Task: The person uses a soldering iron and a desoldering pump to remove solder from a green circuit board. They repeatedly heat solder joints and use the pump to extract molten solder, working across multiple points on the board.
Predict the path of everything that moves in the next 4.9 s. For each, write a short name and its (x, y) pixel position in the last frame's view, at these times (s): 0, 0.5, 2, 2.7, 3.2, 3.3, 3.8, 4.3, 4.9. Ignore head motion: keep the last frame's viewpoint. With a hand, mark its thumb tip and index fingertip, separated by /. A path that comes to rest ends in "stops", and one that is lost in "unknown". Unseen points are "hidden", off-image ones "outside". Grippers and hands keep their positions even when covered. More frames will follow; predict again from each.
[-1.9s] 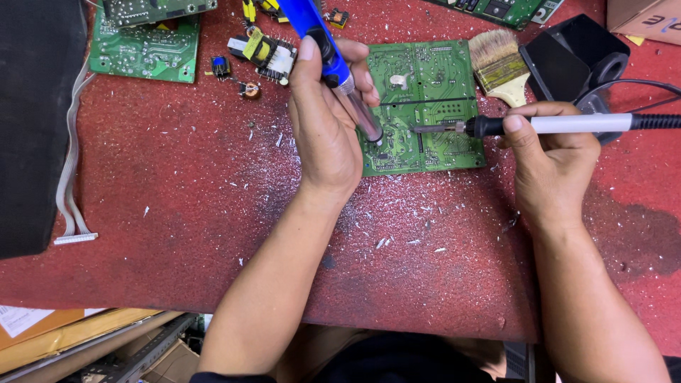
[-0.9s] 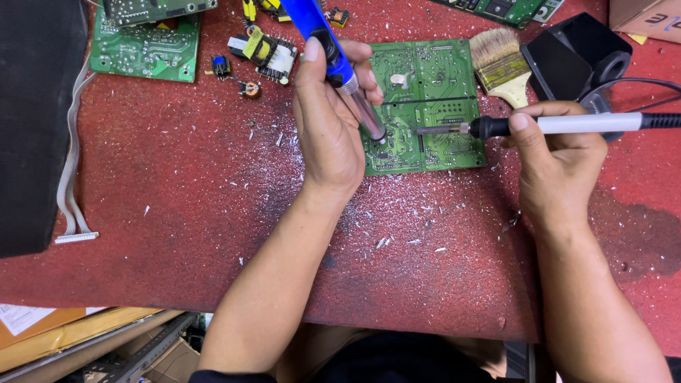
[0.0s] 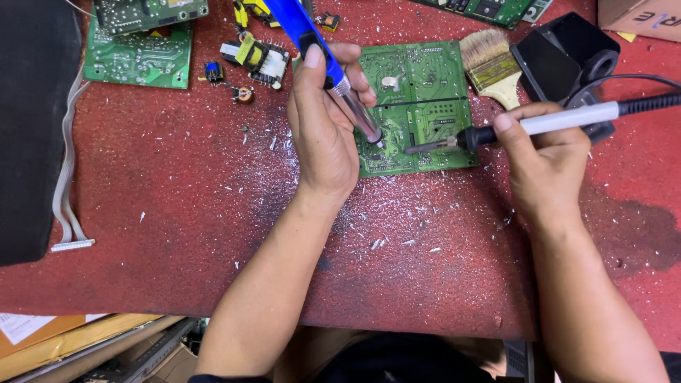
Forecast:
blue desoldering pump: (331, 74) (334, 73) (349, 68) (379, 79) (337, 103) (329, 93) (324, 79) (353, 83) (317, 65)
soldering iron with white and black handle: (526, 127) (533, 124) (526, 133) (561, 113) (566, 110) (567, 110) (587, 100) (565, 135) (576, 135)
left hand: (309, 56)/(354, 53) (321, 57)/(354, 52) (356, 74)/(373, 52) (397, 90)/(406, 68) (304, 60)/(356, 126) (304, 57)/(356, 53) (287, 61)/(348, 55) (350, 69)/(360, 44) (298, 54)/(320, 21)
right hand: (500, 116)/(509, 119) (509, 112)/(517, 116) (491, 137)/(501, 123) (533, 107)/(541, 101) (539, 101)/(546, 98) (540, 99)/(547, 99) (572, 78)/(568, 91) (556, 117)/(549, 128) (572, 119)/(550, 128)

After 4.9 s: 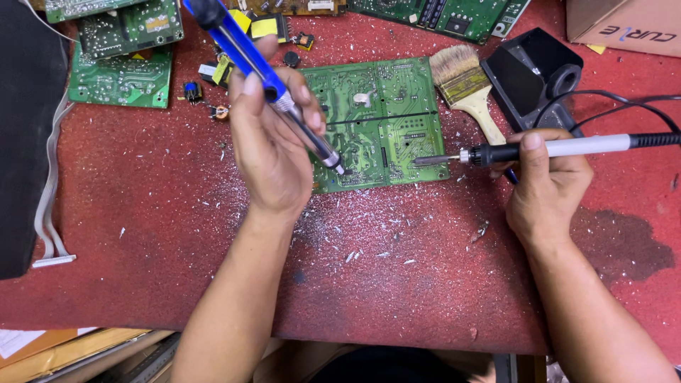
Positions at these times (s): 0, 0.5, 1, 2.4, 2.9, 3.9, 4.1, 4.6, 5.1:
blue desoldering pump: (272, 89) (350, 133) (315, 129) (284, 125) (327, 153) (299, 82) (315, 95) (311, 107) (289, 123)
soldering iron with white and black handle: (538, 149) (548, 141) (646, 126) (667, 123) (661, 124) (539, 144) (525, 146) (509, 153) (508, 150)
large green circuit board: (360, 126) (360, 126) (364, 82) (359, 86) (361, 114) (354, 126) stops
left hand: (251, 81)/(274, 48) (405, 180)/(364, 125) (346, 108)/(334, 108) (319, 113)/(309, 96) (362, 182)/(357, 105) (293, 74)/(313, 53) (308, 84)/(330, 73) (248, 80)/(326, 109) (198, 124)/(312, 146)
right hand: (532, 134)/(515, 142) (540, 126)/(529, 132) (663, 105)/(620, 113) outside/(645, 110) outside/(636, 113) (527, 131)/(522, 134) (511, 136)/(510, 139) (494, 142)/(492, 143) (494, 141)/(493, 143)

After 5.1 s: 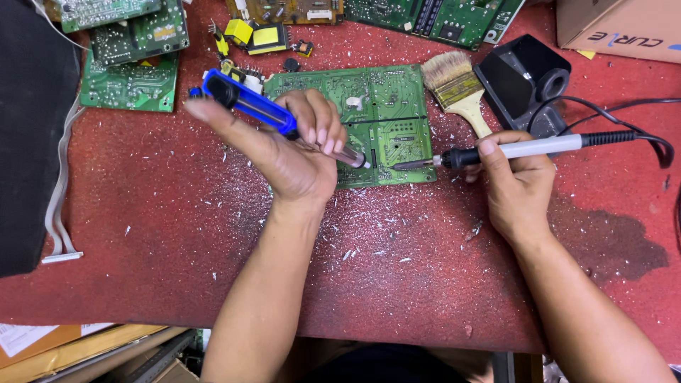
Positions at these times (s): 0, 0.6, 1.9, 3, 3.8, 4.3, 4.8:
blue desoldering pump: (284, 121) (297, 110) (323, 120) (326, 120) stops
soldering iron with white and black handle: (499, 151) (500, 148) (503, 159) (501, 158) (501, 161) (499, 169) (496, 174)
left hand: (200, 121)/(306, 143) (277, 83)/(299, 57) (301, 100)/(345, 102) (303, 100)/(347, 104) (306, 100)/(348, 104) stops
right hand: (485, 142)/(485, 145) (485, 139)/(487, 142) (472, 161)/(479, 149) (470, 160)/(472, 147) (468, 161)/(472, 157) (464, 167)/(469, 157) (463, 171)/(465, 159)

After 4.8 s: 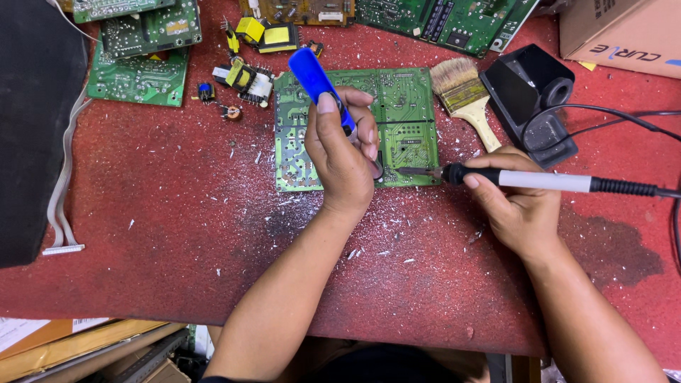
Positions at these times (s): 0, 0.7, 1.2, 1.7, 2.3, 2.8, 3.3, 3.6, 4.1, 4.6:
blue desoldering pump: (344, 117) (345, 118) (346, 119) (347, 119) (346, 120) (349, 120) (331, 112) (285, 103) (327, 106) (329, 106)
soldering iron with white and black handle: (502, 178) (497, 189) (498, 187) (495, 193) (505, 174) (507, 177) (500, 185) (494, 182) (506, 176) (505, 178)
left hand: (325, 99)/(365, 102) (327, 100)/(365, 103) (328, 102)/(367, 104) (330, 103)/(369, 106) (332, 104)/(369, 107) (336, 106)/(373, 108) (307, 99)/(344, 86) (255, 96)/(294, 69) (316, 95)/(338, 79) (320, 94)/(346, 83)
right hand: (469, 174)/(472, 162) (464, 192)/(467, 171) (466, 191)/(466, 169) (463, 197)/(462, 175) (482, 172)/(468, 161) (483, 172)/(480, 166) (476, 185)/(473, 169) (467, 185)/(467, 167) (482, 169)/(481, 162) (480, 170)/(481, 163)

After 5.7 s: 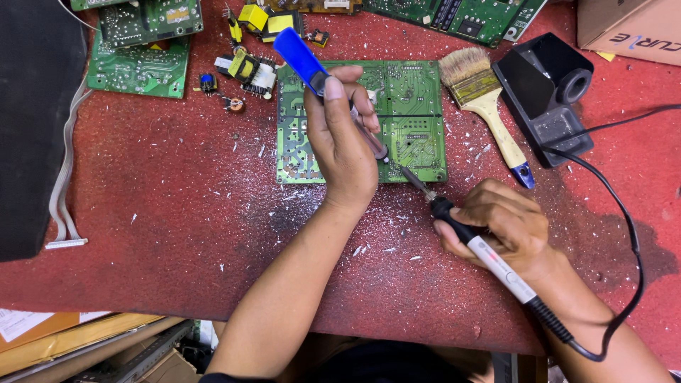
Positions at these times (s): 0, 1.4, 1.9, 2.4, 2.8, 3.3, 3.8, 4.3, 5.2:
blue desoldering pump: (336, 98) (339, 99) (340, 100) (340, 99) (339, 99) (333, 97) (325, 107) (339, 115) (320, 130)
soldering iron with white and black handle: (475, 244) (479, 240) (479, 241) (463, 253) (465, 252) (478, 239) (495, 221) (521, 195) (543, 151)
left hand: (329, 86)/(355, 76) (337, 90)/(362, 76) (338, 91)/(363, 78) (337, 91)/(361, 78) (337, 90)/(362, 78) (337, 87)/(351, 68) (345, 101)/(330, 70) (357, 108)/(347, 79) (270, 82)/(333, 146)
right hand: (434, 221)/(456, 214) (438, 218)/(460, 213) (435, 221)/(457, 214) (423, 234)/(445, 224) (423, 234)/(441, 222) (435, 227)/(450, 210) (451, 214)/(462, 198) (479, 186)/(490, 174) (531, 136)/(509, 144)

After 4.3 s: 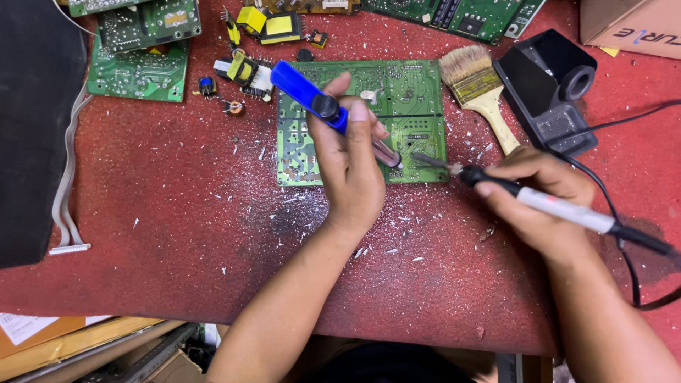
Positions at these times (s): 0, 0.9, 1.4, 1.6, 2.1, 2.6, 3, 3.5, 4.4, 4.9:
blue desoldering pump: (338, 118) (319, 135) (308, 121) (307, 123) (319, 85) (289, 139) (293, 118) (315, 108) (336, 113) (339, 114)
soldering iron with white and black handle: (525, 196) (546, 150) (521, 148) (519, 148) (531, 144) (523, 148) (520, 148) (520, 150) (517, 159) (516, 165)
left hand: (357, 111)/(346, 81) (267, 87)/(332, 150) (283, 95)/(302, 66) (281, 96)/(309, 76) (322, 86)/(309, 30) (221, 127)/(316, 161) (259, 95)/(305, 82) (282, 95)/(335, 92) (314, 103)/(361, 96) (318, 105)/(365, 97)
right hand: (481, 187)/(493, 174) (534, 136)/(512, 144) (505, 136)/(488, 142) (504, 135)/(489, 142) (515, 131)/(498, 137) (507, 139)/(493, 141) (503, 139)/(489, 142) (498, 141)/(487, 146) (488, 154)/(482, 152) (486, 163)/(478, 156)

